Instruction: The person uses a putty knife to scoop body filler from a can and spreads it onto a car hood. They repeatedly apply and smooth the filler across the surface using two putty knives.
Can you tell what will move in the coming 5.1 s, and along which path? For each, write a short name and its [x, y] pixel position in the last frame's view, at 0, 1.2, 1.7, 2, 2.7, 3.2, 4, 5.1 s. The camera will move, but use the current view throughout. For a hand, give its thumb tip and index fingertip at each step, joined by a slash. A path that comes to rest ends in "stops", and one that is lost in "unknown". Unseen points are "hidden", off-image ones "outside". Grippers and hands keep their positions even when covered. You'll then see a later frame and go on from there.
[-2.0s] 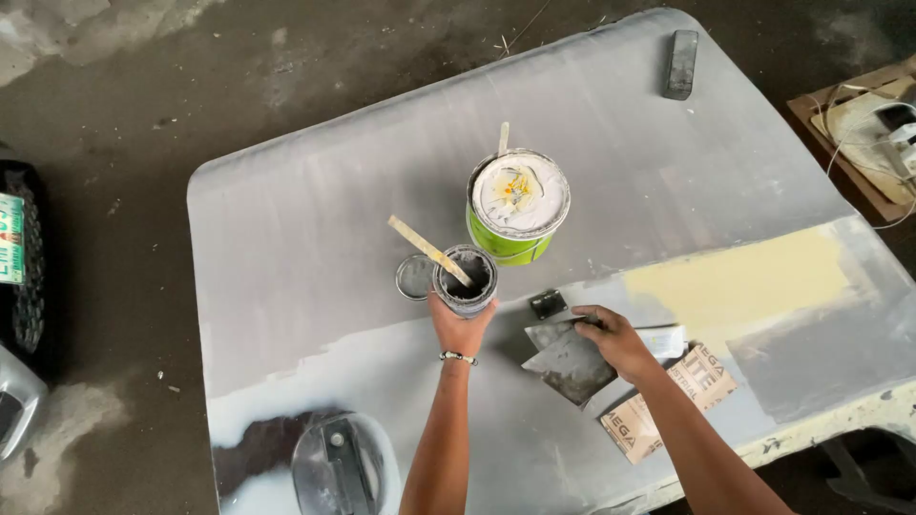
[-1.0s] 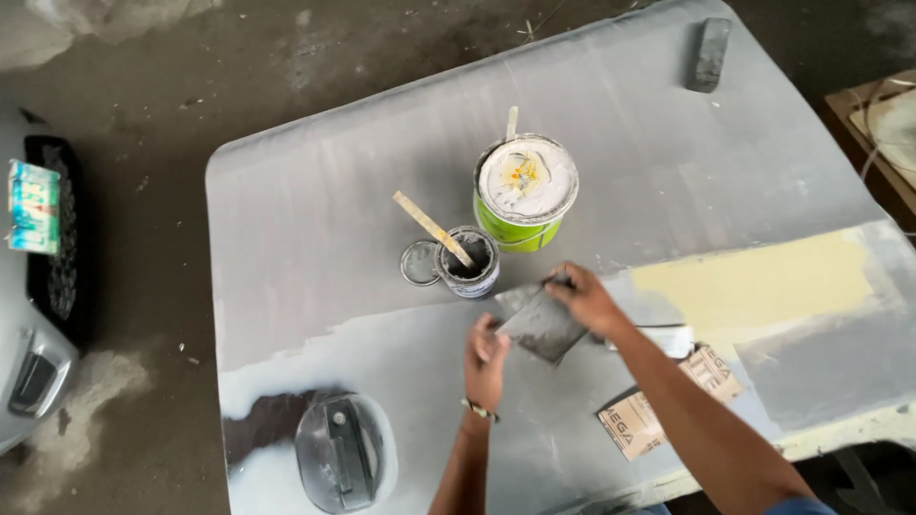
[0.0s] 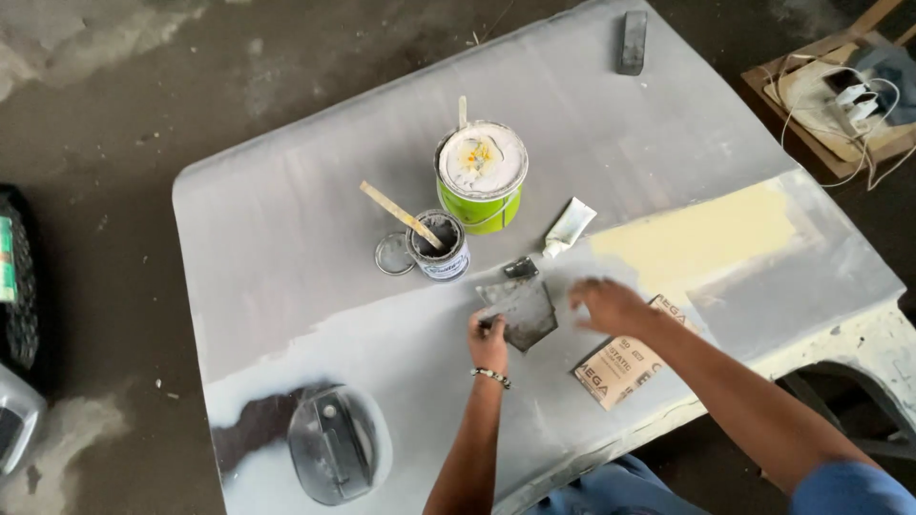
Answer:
metal putty knife: [524, 315] [522, 328] [525, 328] [519, 326] [494, 351] [493, 345] [402, 418] [447, 404]
metal putty knife: [497, 295] [496, 305] [501, 304] [505, 300] [575, 262] [557, 273] [415, 378] [470, 447]
red-edged sandpaper with printed backing: [627, 356] [587, 176] [587, 162] stops
small black scraper: [520, 267] [520, 267] [553, 215] [545, 203] stops
left hand: [502, 318]/[492, 311] [501, 330]/[494, 324] [502, 329]/[497, 322] [502, 332]/[499, 330] [472, 364]/[464, 358] [475, 363]/[468, 361] [401, 450]/[388, 439] [454, 409]/[452, 382]
right hand: [581, 329]/[576, 309] [566, 245]/[558, 227] [560, 247]/[568, 206] [547, 307]/[539, 311] [589, 259]/[594, 237] [573, 268]/[569, 234] [443, 368]/[427, 355] [477, 467]/[461, 425]

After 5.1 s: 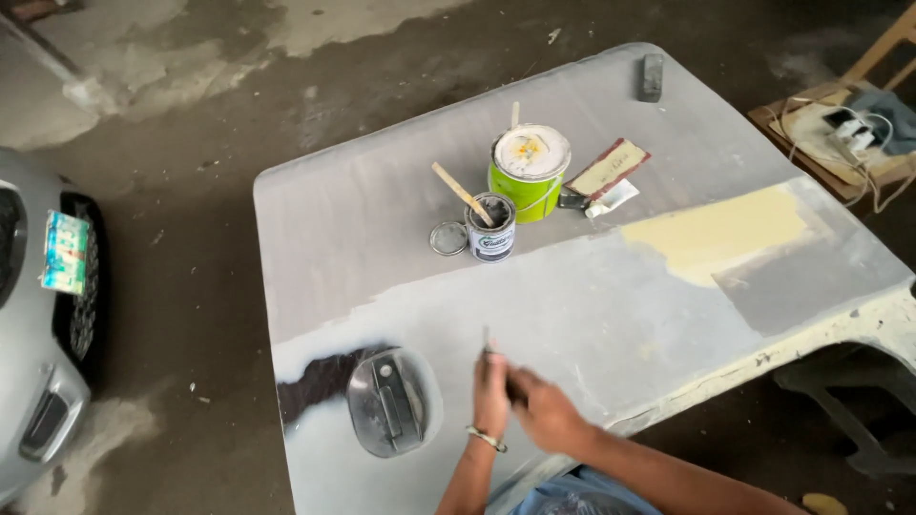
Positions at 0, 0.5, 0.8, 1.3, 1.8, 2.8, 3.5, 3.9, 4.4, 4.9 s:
metal putty knife: [487, 358] [516, 350] [534, 341] [544, 335] [555, 296] [551, 306] [545, 317] [545, 315] [552, 319] [554, 318]
metal putty knife: [512, 383] [536, 360] [558, 356] [607, 320] [618, 252] [584, 241] [574, 242] [582, 236] [571, 258] [615, 295]
left hand: [495, 357]/[490, 342] [517, 355]/[523, 347] [540, 343]/[539, 332] [552, 322]/[551, 327] [572, 314]/[536, 278] [572, 323]/[527, 287] [564, 338]/[523, 296] [565, 341]/[523, 298] [570, 338]/[527, 294] [573, 341]/[531, 294]
right hand: [519, 401]/[503, 365] [540, 380]/[528, 337] [561, 376]/[552, 348] [604, 306]/[617, 283] [619, 243]/[631, 227] [586, 230]/[590, 214] [577, 230]/[573, 216] [589, 223]/[582, 205] [585, 223]/[579, 207] [616, 288]/[611, 264]

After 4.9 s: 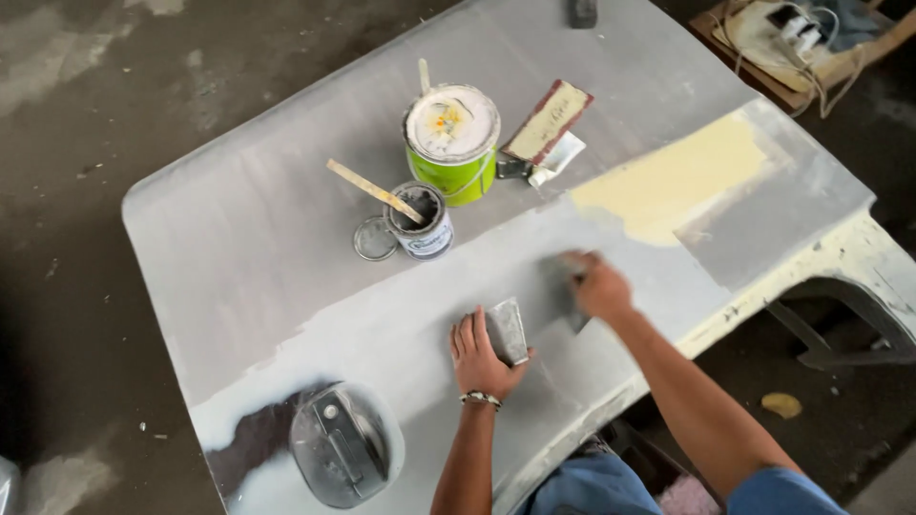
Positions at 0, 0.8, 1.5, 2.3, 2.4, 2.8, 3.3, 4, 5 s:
metal putty knife: [507, 330] [528, 367] [507, 377] [598, 347] [600, 335] [592, 326] [586, 325] [580, 318] [550, 294]
metal putty knife: [571, 289] [631, 323] [598, 355] [666, 299] [693, 281] [632, 296] [622, 283] [639, 258] [544, 240]
left hand: [531, 351]/[477, 308] [548, 392]/[510, 332] [532, 402]/[490, 348] [622, 386]/[576, 316] [624, 371]/[580, 304] [611, 354]/[570, 292] [606, 349]/[560, 294] [605, 344]/[553, 295] [579, 309]/[519, 272]
right hand: [571, 281]/[562, 255] [635, 322]/[625, 297] [608, 359]/[611, 331] [652, 303]/[667, 277] [687, 283]/[707, 257] [634, 306]/[634, 274] [619, 290]/[615, 259] [629, 259]/[636, 230] [539, 243]/[535, 208]

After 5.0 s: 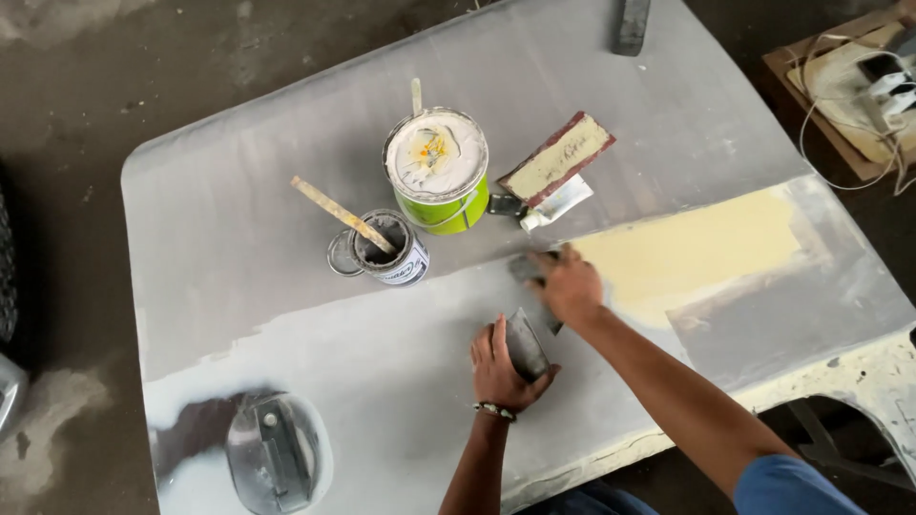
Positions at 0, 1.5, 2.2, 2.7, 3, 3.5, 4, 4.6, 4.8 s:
metal putty knife: [525, 346] [429, 438] [423, 456] [425, 463] [435, 469] [435, 482] [397, 468] [436, 440] [446, 445]
metal putty knife: [534, 283] [520, 338] [513, 354] [497, 391] [503, 403] [499, 424] [506, 419] [460, 419] [468, 424]
left hand: [554, 368]/[496, 316] [451, 466]/[404, 404] [449, 485]/[398, 429] [446, 491]/[399, 434] [453, 503]/[411, 444] outside/[417, 456] [431, 508]/[395, 451] [470, 477]/[432, 423] [477, 474]/[442, 417]
right hand: [527, 286]/[531, 247] [490, 356]/[495, 326] [490, 381]/[494, 354] [493, 407]/[494, 374] [492, 426]/[498, 393] [487, 449]/[477, 422] [513, 437]/[525, 443] [565, 388]/[588, 351] [512, 395]/[552, 362]

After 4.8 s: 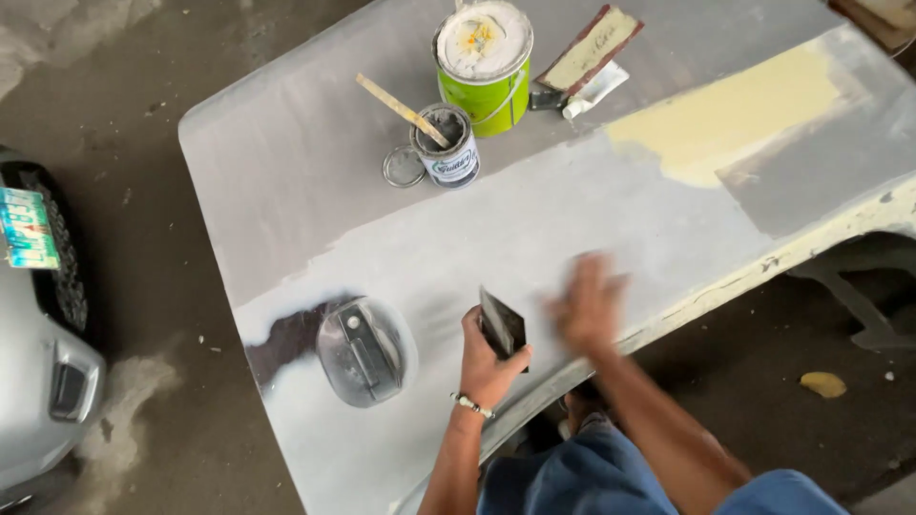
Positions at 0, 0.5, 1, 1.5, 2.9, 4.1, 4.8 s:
metal putty knife: [494, 325] [493, 329] [499, 338] [504, 365] [429, 346] [415, 365] [386, 440]
metal putty knife: [508, 322] [526, 271] [527, 284] [532, 289] [444, 265] [421, 287] [405, 351]
left hand: [526, 342]/[486, 304] [478, 345]/[462, 330] [466, 339]/[469, 337] [503, 299]/[502, 306] [424, 276]/[432, 281] [398, 300]/[406, 306] [380, 366]/[385, 369]
right hand: [545, 296]/[578, 260] [580, 282]/[578, 244] [540, 301]/[558, 250] [552, 290]/[569, 290] [464, 271]/[453, 244] [454, 267]/[463, 218] [471, 348]/[481, 295]

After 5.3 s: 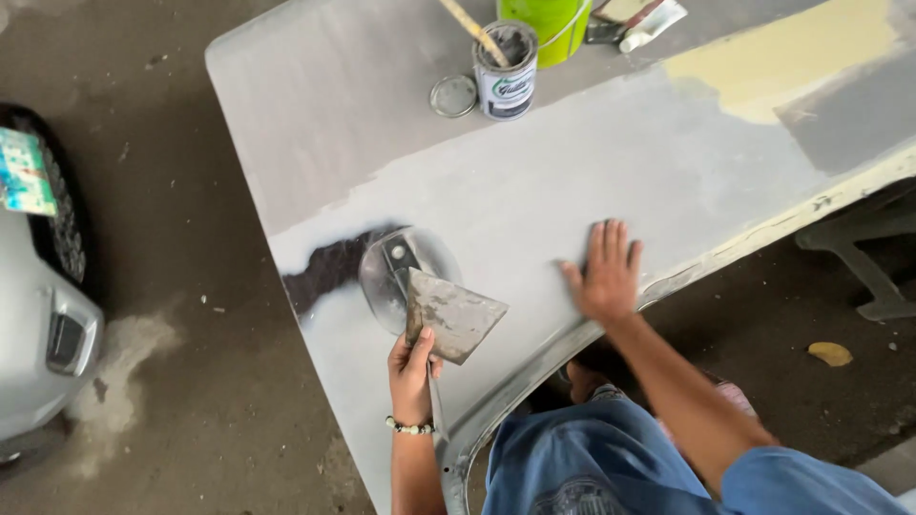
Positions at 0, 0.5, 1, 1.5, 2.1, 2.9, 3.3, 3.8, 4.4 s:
metal putty knife: [437, 408] [415, 438] [430, 401] [444, 368] [451, 332] [386, 372] [360, 409] [368, 455] [439, 491]
metal putty knife: [451, 315] [416, 343] [440, 293] [426, 281] [416, 258] [349, 301] [320, 341] [322, 383] [378, 425]
left hand: [428, 333]/[434, 335] [393, 362]/[402, 369] [420, 311]/[430, 317] [405, 299]/[418, 308] [399, 281]/[413, 281] [333, 328]/[350, 332] [302, 369]/[318, 370] [305, 417]/[314, 409] [368, 463]/[375, 450]
right hand: [564, 267]/[596, 231] [538, 259]/[555, 212] [493, 300]/[484, 259] [443, 226]/[442, 185] [393, 245]/[376, 218] [348, 274]/[338, 224] [323, 238]/[309, 187] [338, 299]/[314, 248] [418, 402]/[369, 383]

